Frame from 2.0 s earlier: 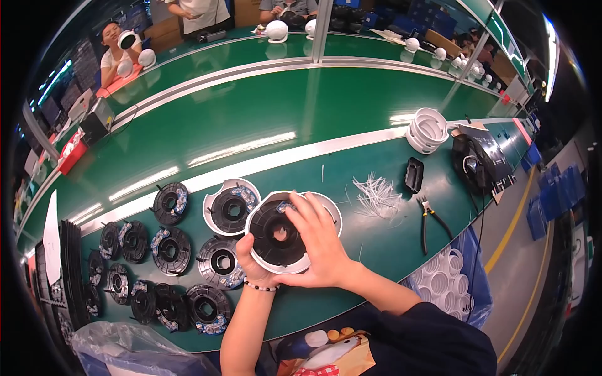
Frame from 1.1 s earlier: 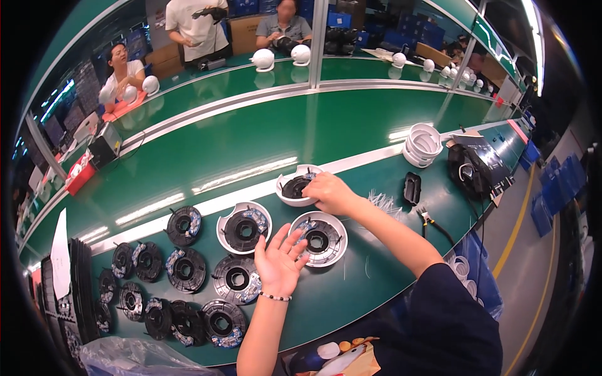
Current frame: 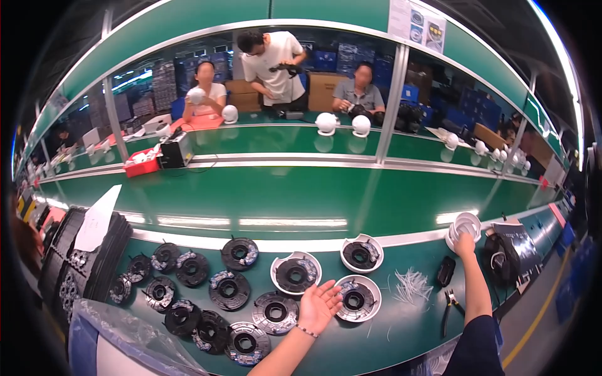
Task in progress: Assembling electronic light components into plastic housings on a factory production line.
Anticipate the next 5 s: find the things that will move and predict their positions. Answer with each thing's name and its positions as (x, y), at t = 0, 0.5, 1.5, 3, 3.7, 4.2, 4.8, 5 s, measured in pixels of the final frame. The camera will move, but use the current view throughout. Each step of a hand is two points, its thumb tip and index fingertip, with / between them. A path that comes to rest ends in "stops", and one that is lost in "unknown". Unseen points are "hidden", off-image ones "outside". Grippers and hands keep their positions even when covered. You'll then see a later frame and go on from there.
white plastic ring housing: (466, 227) (468, 216) (337, 289) (389, 297) (400, 292) (399, 287) (378, 285) (378, 278)
black disc with blue circuit board: (276, 313) (276, 313) (276, 313) (282, 309) (269, 295) (311, 274) (344, 294) (348, 290)
right hand: (458, 240)/(461, 237) (463, 224)/(467, 223) (358, 316)/(364, 308) (380, 332)/(393, 265) (386, 328)/(395, 263) (391, 320)/(392, 263) (358, 325)/(387, 265) (369, 315)/(381, 264)

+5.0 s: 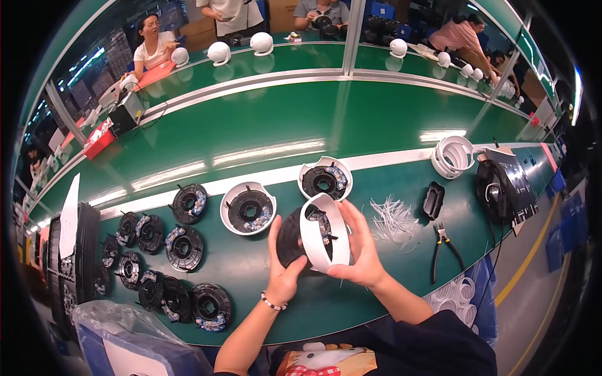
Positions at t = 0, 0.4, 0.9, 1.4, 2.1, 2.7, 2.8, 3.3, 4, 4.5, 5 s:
white plastic ring housing: (325, 234) (319, 256) (312, 263) (314, 259) (316, 260) (323, 257) (319, 257) (305, 263) stops
black disc with blue circuit board: (305, 239) (308, 252) (307, 261) (307, 258) (309, 259) (307, 261) (306, 259) stops
left hand: (307, 258)/(278, 217) (279, 266)/(307, 240) (274, 243)/(309, 234) (280, 243)/(309, 235) (271, 242)/(305, 232) (269, 242)/(309, 235) (267, 241)/(308, 234) (265, 244)/(304, 233) (259, 240)/(310, 231) (285, 276)/(309, 239) (285, 269)/(307, 239)
right hand: (327, 276)/(344, 201) (311, 299)/(340, 223) (308, 308)/(330, 232) (320, 302)/(318, 233) (320, 306)/(327, 224) (326, 305)/(335, 222) (321, 305)/(334, 223) (299, 301)/(315, 236) (301, 299)/(318, 227) (297, 303)/(319, 235) unknown

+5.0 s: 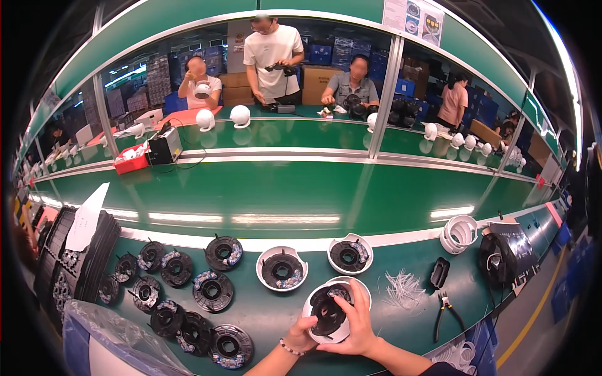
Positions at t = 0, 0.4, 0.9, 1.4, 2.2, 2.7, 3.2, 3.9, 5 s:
white plastic ring housing: (330, 313) (331, 313) (330, 313) (329, 312) (327, 309) (305, 309) (285, 323) (290, 325) (284, 320)
black disc with blue circuit board: (329, 309) (329, 309) (328, 309) (328, 309) (327, 308) (304, 306) (281, 321) stops

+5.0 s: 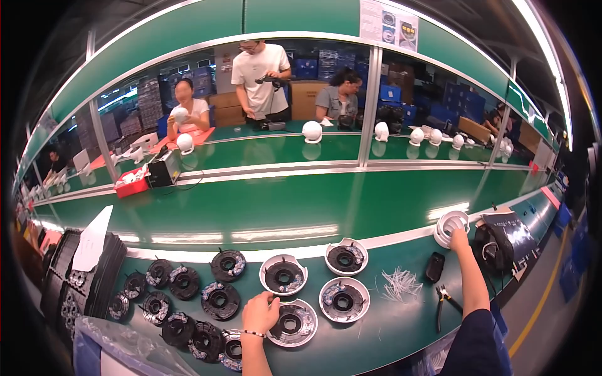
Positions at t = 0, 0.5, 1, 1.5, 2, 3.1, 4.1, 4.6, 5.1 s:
white plastic ring housing: (453, 226) (454, 215) (338, 322) (324, 305) (329, 303) (361, 290) (357, 286) (350, 294) (344, 292)
black disc with blue circuit board: (234, 349) (234, 349) (234, 349) (234, 349) (234, 349) (243, 291) (332, 305) (334, 304) (331, 308)
left hand: (276, 300)/(270, 297) (278, 297)/(270, 296) (311, 309)/(322, 298) (336, 308)/(336, 311) (314, 318)/(319, 313) (230, 297)/(224, 287) (305, 294)/(329, 290) (303, 296)/(327, 289) (309, 295)/(321, 285)
right hand: (453, 241)/(452, 239) (453, 228)/(461, 230) (355, 310)/(362, 308) (344, 325)/(361, 278) (339, 338)/(355, 271) (346, 335)/(372, 268) (335, 337)/(358, 276) (331, 340)/(351, 284) (336, 339)/(351, 282)

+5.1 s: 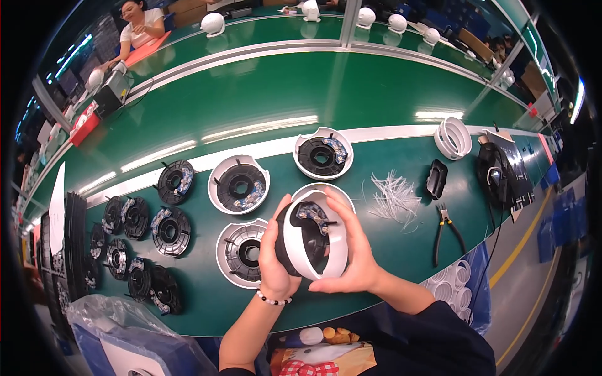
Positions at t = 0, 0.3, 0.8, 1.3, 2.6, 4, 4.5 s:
white plastic ring housing: (315, 237) (320, 239) (318, 240) (314, 247) (315, 245) outside outside
black disc with blue circuit board: (303, 238) (303, 239) (305, 241) (310, 243) (314, 240) outside outside
left hand: (269, 219)/(289, 199) (269, 218)/(300, 204) (271, 217)/(308, 211) (271, 217)/(313, 210) (292, 244)/(315, 216) outside outside
right hand: (310, 286)/(331, 199) (310, 291)/(335, 201) (318, 292)/(332, 197) (303, 296)/(316, 214) (305, 292)/(320, 205) (316, 264)/(316, 238) (315, 252)/(310, 231)

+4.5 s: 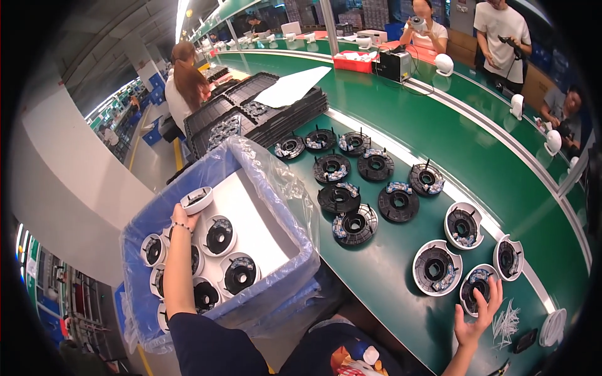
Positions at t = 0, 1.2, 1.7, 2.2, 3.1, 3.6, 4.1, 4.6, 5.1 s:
white plastic ring housing: (436, 269) (436, 269) (436, 269) (436, 269) (436, 269) (438, 268) (428, 286) stops
black disc with blue circuit board: (435, 269) (435, 269) (435, 269) (435, 269) (435, 269) (436, 268) (429, 283) (426, 289) (425, 286)
white plastic ring housing: (197, 200) (205, 204) (203, 204) (210, 203) stops
black disc with blue circuit board: (197, 197) (204, 205) (202, 204) (209, 204) stops
left hand: (183, 202)/(190, 194) (210, 171)/(217, 166) (186, 176)/(191, 172) (188, 156)/(188, 150) (411, 299)/(426, 292) (409, 297)/(424, 287) (396, 286)/(426, 283) (393, 289)/(420, 289) (390, 289)/(418, 287)
right hand: (461, 307)/(477, 292) (453, 305)/(468, 292) (453, 308)/(469, 295) (458, 311)/(474, 298) (416, 309)/(425, 288) (421, 289)/(424, 271) (410, 312)/(417, 292) (409, 315)/(418, 297) (412, 312)/(421, 296)

